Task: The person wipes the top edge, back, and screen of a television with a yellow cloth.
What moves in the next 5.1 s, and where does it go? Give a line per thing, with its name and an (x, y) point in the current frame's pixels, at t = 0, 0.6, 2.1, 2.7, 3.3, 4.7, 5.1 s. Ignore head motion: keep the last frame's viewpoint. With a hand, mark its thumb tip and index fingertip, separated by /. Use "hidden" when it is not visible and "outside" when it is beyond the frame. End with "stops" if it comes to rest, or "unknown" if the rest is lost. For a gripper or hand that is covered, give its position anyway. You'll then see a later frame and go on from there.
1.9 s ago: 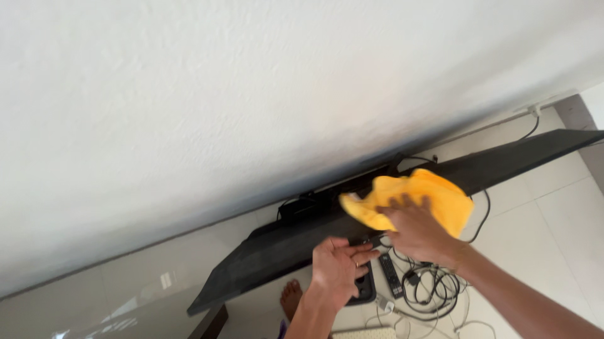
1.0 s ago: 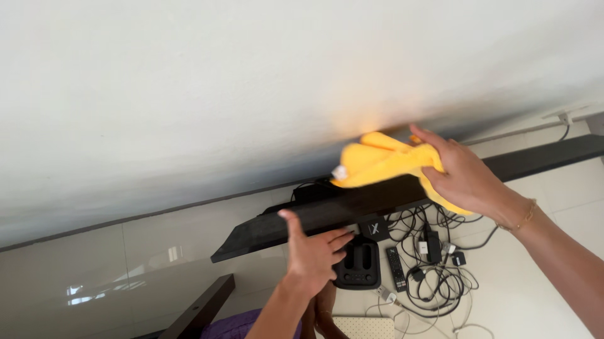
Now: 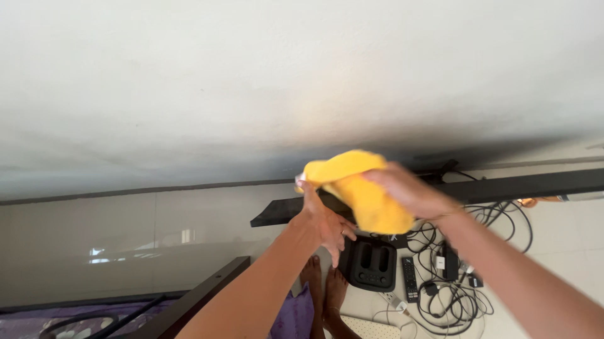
yellow cleaning cloth: (361, 188) (444, 192) (367, 192) (290, 208) (288, 177) (261, 192) (293, 189)
left hand: (297, 179)/(347, 227) (237, 198)/(271, 232) (221, 262)/(264, 238) (233, 202)/(275, 226) (251, 279)/(277, 243) (217, 183)/(259, 215) (241, 154)/(255, 162)
right hand: (365, 173)/(349, 176) (401, 190)/(415, 205) (338, 199)/(354, 193) (261, 223)/(263, 227) (305, 146)/(287, 151) (290, 175)/(268, 176) (328, 169)/(302, 163)

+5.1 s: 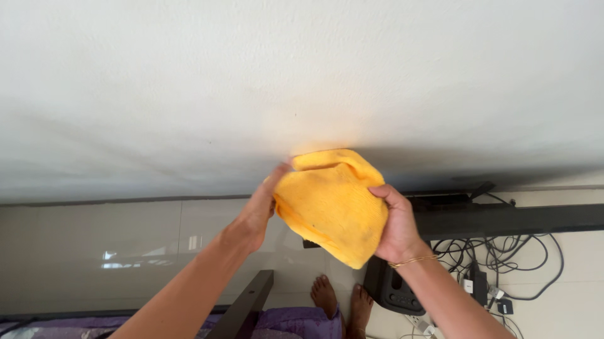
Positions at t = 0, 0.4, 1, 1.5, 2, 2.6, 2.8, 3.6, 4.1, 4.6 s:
yellow cleaning cloth: (332, 204) (347, 185) (406, 173) (413, 179) (391, 172) (433, 173) (467, 166) (512, 161) (485, 153) (479, 117)
left hand: (284, 169)/(290, 176) (319, 181)/(318, 174) (356, 157)/(362, 153) (386, 195)/(326, 144) (369, 222)/(308, 154) (341, 148)/(340, 167) (355, 160)/(381, 177) (350, 132)/(360, 145) (378, 108)/(371, 84) (377, 34)/outside
right hand: (370, 185)/(341, 179) (398, 183)/(387, 172) (471, 145)/(447, 143) (478, 172)/(500, 126) (448, 182)/(429, 133) (516, 155)/(482, 84) outside/(569, 62) outside outside outside/(578, 127)

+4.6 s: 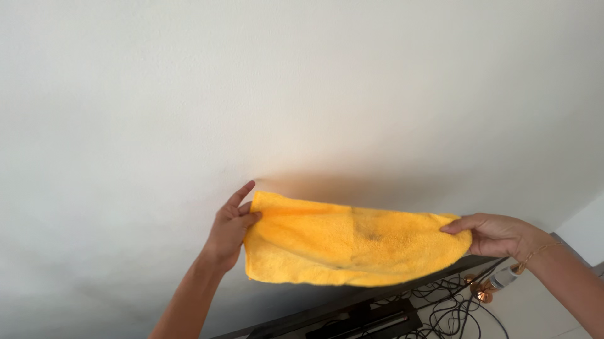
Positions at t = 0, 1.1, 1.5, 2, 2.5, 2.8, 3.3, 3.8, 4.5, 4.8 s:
yellow cleaning cloth: (354, 243) (292, 268) (322, 313) outside outside outside (501, 337) (494, 337) (425, 333) outside
left hand: (260, 213)/(254, 185) (173, 280)/(160, 239) (232, 270)/(226, 254) (318, 295)/(316, 267) (349, 317)/(309, 272) (406, 333)/(398, 304) (516, 303)/(496, 288) (524, 331)/(512, 316) outside outside
right hand: (443, 225)/(431, 226) (396, 247)/(387, 234) (406, 255)/(408, 229) (342, 321)/(330, 264) (421, 330)/(399, 286) (525, 322)/(492, 296) (569, 327)/(510, 289) (540, 315)/(484, 311) outside/(426, 299) outside/(275, 317)

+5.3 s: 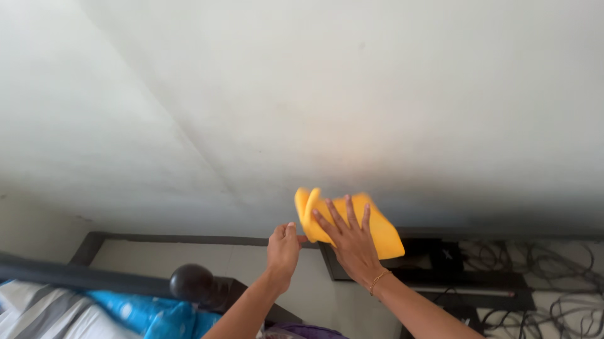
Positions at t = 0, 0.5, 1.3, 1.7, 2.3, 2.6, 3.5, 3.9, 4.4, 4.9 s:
yellow cleaning cloth: (349, 222) (353, 231) (374, 226) (388, 225) (418, 228) (440, 231) (544, 235) (540, 233) (553, 232) (569, 233)
left hand: (290, 226)/(296, 229) (303, 221)/(305, 222) (322, 227)/(320, 212) (324, 245)/(317, 213) (328, 252)/(316, 211) (376, 262)/(369, 216) (417, 268)/(408, 218) (484, 267)/(468, 218) (480, 274)/(466, 222) (513, 273)/(492, 223)
right hand: (334, 242)/(315, 211) (331, 239)/(321, 219) (356, 239)/(354, 219) (367, 236)/(368, 216) (400, 241)/(399, 220) (423, 243)/(419, 222) (537, 249)/(517, 225) (536, 247)/(511, 220) (559, 242)/(531, 222) (577, 243)/(546, 221)

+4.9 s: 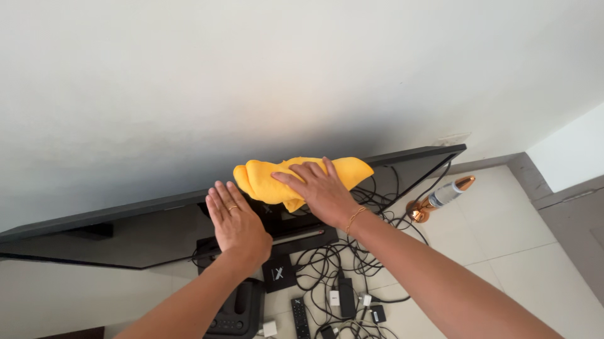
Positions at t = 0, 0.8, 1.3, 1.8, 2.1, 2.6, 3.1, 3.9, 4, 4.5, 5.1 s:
yellow cleaning cloth: (298, 180) (321, 177) (356, 164) (394, 154) (413, 148) (418, 145) (413, 149) (334, 150) (351, 147) (411, 138) (386, 171)
left hand: (255, 233)/(228, 184) (255, 242)/(229, 186) (258, 240)/(228, 182) (234, 238)/(212, 180) (244, 232)/(216, 176) (247, 194)/(214, 177) (329, 142)/(310, 116) (332, 116)/(311, 94) (331, 117)/(309, 94) (327, 118)/(305, 93) (326, 114)/(302, 88)
right hand: (309, 187)/(274, 171) (337, 188)/(300, 172) (378, 179)/(342, 160) (423, 169)/(385, 149) (444, 168)/(406, 143) (441, 162)/(415, 143) (393, 172)/(438, 152) (328, 176)/(326, 156) (345, 174)/(347, 151) (394, 162)/(412, 143) (391, 191)/(398, 183)

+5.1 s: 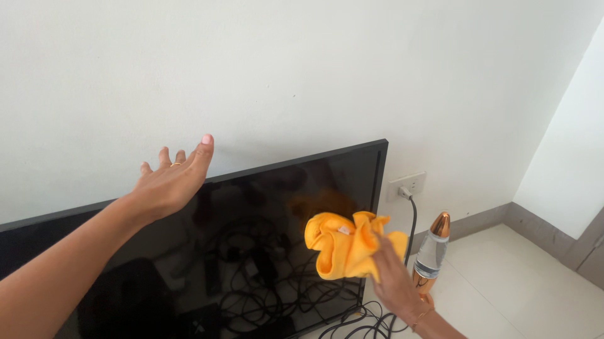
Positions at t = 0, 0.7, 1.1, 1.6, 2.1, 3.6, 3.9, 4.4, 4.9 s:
yellow cleaning cloth: (353, 245) (353, 194) (352, 312) (330, 315) (315, 293) (296, 258) (306, 300) (347, 194) (315, 307)
right hand: (370, 273)/(372, 256) (362, 213)/(372, 191) (361, 307)/(368, 309) (354, 305)/(343, 298) (389, 274)/(381, 282) (296, 281)/(265, 261) (313, 319)/(300, 299) (336, 237)/(315, 202) (321, 320)/(293, 309)

